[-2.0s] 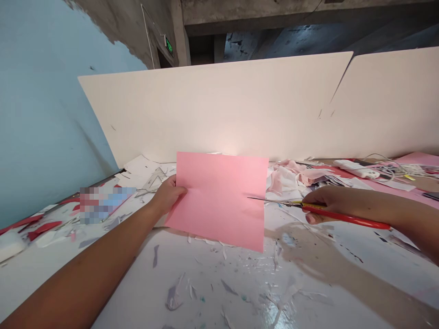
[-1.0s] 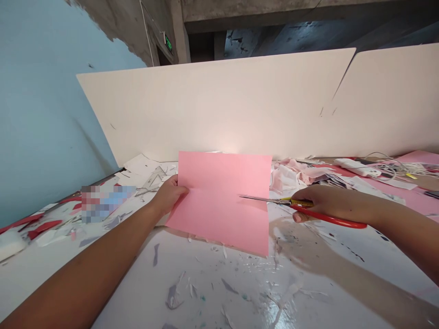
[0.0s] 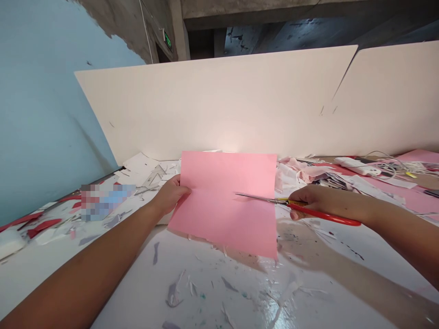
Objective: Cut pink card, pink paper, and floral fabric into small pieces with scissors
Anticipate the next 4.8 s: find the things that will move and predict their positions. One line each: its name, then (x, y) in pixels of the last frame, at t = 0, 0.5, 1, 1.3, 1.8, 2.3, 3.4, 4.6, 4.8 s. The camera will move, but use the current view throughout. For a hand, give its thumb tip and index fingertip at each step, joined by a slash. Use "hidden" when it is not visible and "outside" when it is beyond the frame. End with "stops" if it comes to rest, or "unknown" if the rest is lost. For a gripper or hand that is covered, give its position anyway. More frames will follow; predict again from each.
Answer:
red and yellow scissors: (286, 202) (293, 206) (270, 193) (255, 185) (291, 164) (267, 185) (258, 213) (242, 208) (242, 208)
large pink sheet: (226, 201) (220, 199) (221, 222) (222, 242) (250, 162) (228, 188) (226, 176) stops
left hand: (191, 192)/(193, 182) (186, 190)/(189, 180) (188, 194)/(193, 183) (192, 204)/(201, 196) (182, 178)/(179, 174) (224, 208)/(224, 215) (210, 192)/(209, 189) (209, 191)/(205, 188) (210, 191)/(205, 188)
right hand: (291, 210)/(301, 219) (301, 222)/(313, 219) unknown

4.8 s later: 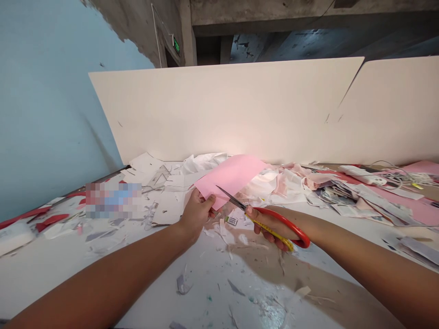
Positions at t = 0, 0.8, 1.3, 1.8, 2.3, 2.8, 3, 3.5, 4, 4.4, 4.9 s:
large pink sheet: (231, 177) (231, 178) (230, 177) (226, 184) (226, 184) (226, 185) (225, 184) (225, 187) stops

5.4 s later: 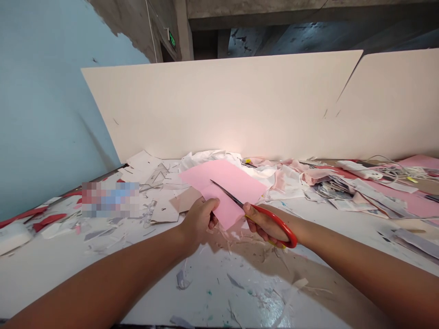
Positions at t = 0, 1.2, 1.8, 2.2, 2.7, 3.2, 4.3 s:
red and yellow scissors: (246, 207) (265, 196) (267, 197) (259, 204) stops
large pink sheet: (223, 184) (240, 191) stops
small pink paper rectangle: hidden (249, 256) (252, 220) (243, 216) (237, 216) stops
left hand: (217, 203)/(214, 213) (243, 232)/(243, 238) (232, 232)/(244, 214) (239, 216)/(242, 211) (233, 210)/(227, 204) (237, 212)/(231, 211) (236, 211)/(230, 213)
right hand: (244, 203)/(254, 231) (263, 223)/(265, 224) (254, 216)/(265, 220) (250, 225)/(241, 219) (246, 220)/(247, 228) (245, 219)/(247, 226) (244, 220)/(242, 223)

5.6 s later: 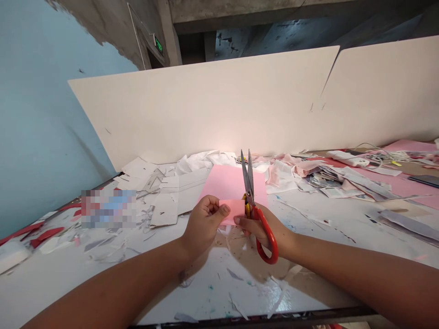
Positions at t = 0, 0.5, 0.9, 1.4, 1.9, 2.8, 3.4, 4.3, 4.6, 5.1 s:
red and yellow scissors: (250, 200) (252, 200) (256, 196) (254, 194) (264, 191) (257, 194) (256, 195) (251, 193) (244, 200) (243, 203)
small pink paper rectangle: (232, 212) (233, 211) (233, 206) (237, 228) (238, 215) (236, 219) (236, 223) (212, 183) stops
left hand: (227, 205)/(220, 211) (239, 219)/(237, 217) (232, 211)/(230, 213) (223, 218)/(231, 220) (233, 212)/(226, 221) (227, 206)/(222, 222) (231, 209)/(223, 223) (212, 189)/(212, 200) stops
right hand: (238, 219)/(244, 225) (241, 224)/(244, 230) (241, 213)/(249, 215) (240, 216)/(246, 211) (246, 203)/(252, 201) (242, 213)/(247, 207) (243, 212)/(246, 208) (241, 208)/(251, 213) (240, 213)/(253, 220) (238, 214)/(256, 225)

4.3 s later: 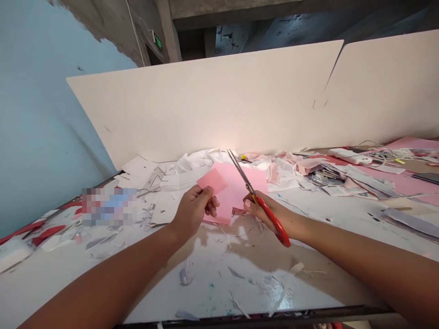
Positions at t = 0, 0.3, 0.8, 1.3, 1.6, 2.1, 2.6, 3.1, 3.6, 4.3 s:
red and yellow scissors: (252, 192) (245, 198) (244, 201) (243, 201) (243, 202) (243, 202) (243, 202) (242, 202) (242, 202) (245, 198)
small pink paper rectangle: (212, 182) (210, 181) (210, 183) (209, 184) (210, 184) (210, 184) (210, 184) (209, 184) (214, 188) (222, 196)
left hand: (213, 188)/(212, 199) (209, 187)/(211, 198) (210, 187)/(213, 197) (211, 188)/(212, 198) (211, 188)/(213, 198) (211, 188)/(212, 199) (212, 189)/(211, 200) (212, 188)/(211, 201) (216, 192)/(216, 204) (223, 199)/(223, 212)
right hand: (242, 206)/(252, 212) (241, 212)/(254, 219) (239, 213)/(257, 224) (238, 215)/(258, 225) (238, 213)/(257, 224) (239, 213)/(258, 223) (239, 212)/(255, 224) (239, 216)/(252, 223) (241, 217)/(258, 226) (240, 209)/(253, 221)

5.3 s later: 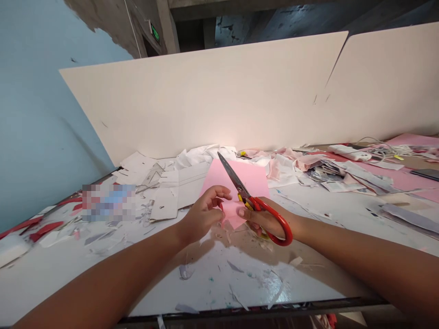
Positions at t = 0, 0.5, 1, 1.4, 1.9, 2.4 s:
red and yellow scissors: (246, 196) (243, 198) (248, 188) (247, 188) (245, 192) (243, 196)
small pink paper rectangle: (233, 213) (229, 207) (226, 197) (226, 199) (216, 187) (216, 188)
left hand: (225, 214)/(231, 198) (219, 191)/(217, 197) (213, 194)/(214, 197) (218, 192)/(218, 195) (211, 187)/(209, 193) (211, 186)/(211, 196)
right hand: (240, 214)/(258, 228) (238, 217)/(255, 228) (239, 205)/(251, 206) (241, 201)/(248, 209) (242, 213)/(250, 210) (241, 214)/(250, 215)

